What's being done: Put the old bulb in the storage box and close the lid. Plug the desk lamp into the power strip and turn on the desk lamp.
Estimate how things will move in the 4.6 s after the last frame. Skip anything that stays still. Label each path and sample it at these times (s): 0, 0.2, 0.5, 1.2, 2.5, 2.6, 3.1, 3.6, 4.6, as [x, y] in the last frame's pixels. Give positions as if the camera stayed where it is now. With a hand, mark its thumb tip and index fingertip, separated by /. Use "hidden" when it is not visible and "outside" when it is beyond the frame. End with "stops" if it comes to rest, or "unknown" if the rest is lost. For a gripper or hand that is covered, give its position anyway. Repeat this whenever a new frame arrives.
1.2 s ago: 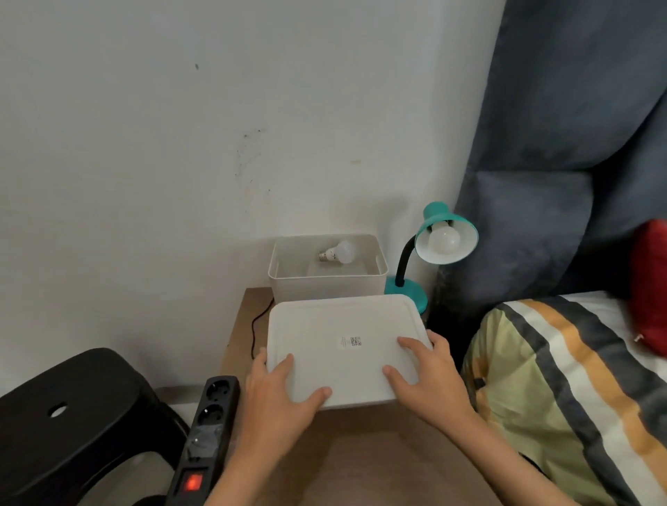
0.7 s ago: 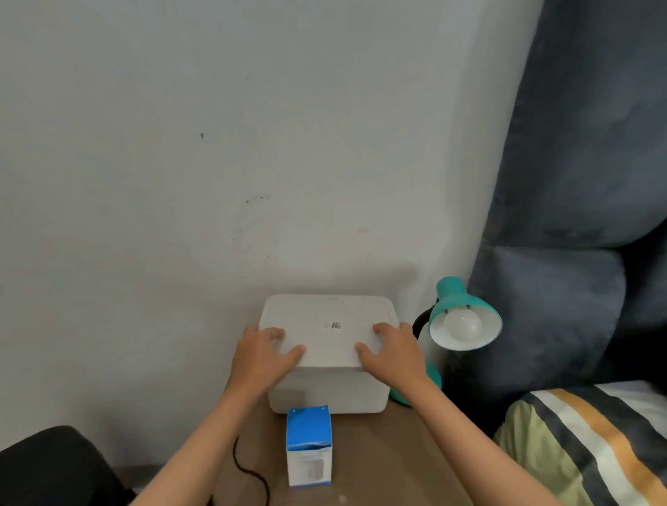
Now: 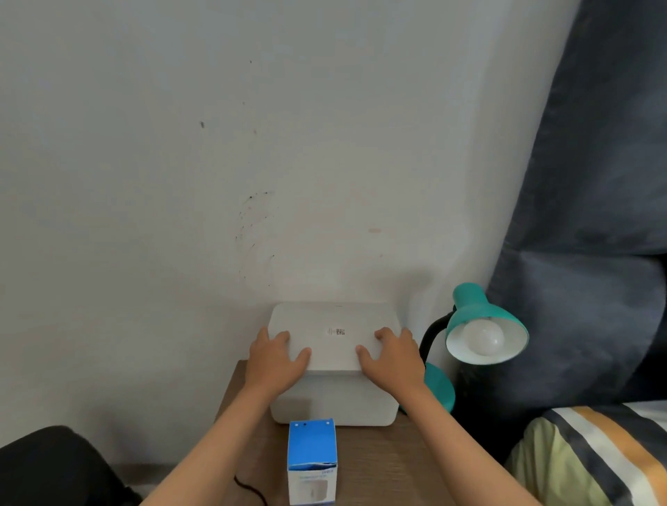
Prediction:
left hand: [308, 345]/[289, 336] [311, 349]/[291, 332] [310, 348]/[289, 324] [284, 375]/[267, 353] outside outside outside outside outside
right hand: [358, 345]/[376, 332] [360, 350]/[378, 338] [362, 350]/[377, 336] [358, 387]/[360, 373] outside outside/[199, 505] outside/[172, 490] outside outside

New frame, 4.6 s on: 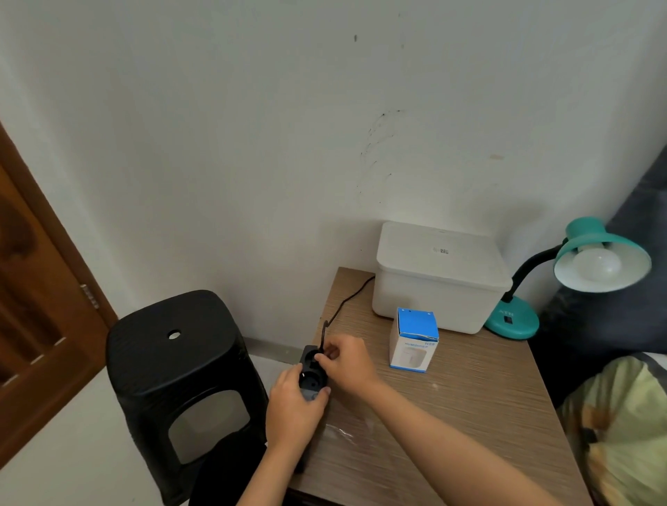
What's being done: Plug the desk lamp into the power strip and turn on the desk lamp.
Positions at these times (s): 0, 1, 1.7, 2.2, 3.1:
left hand: [331, 384]/[305, 361] [354, 400]/[333, 372] [503, 388]/[484, 350] stops
right hand: [317, 353]/[319, 354] [380, 409]/[375, 401] [503, 332]/[511, 317] [498, 328]/[507, 323] [499, 327]/[507, 317]

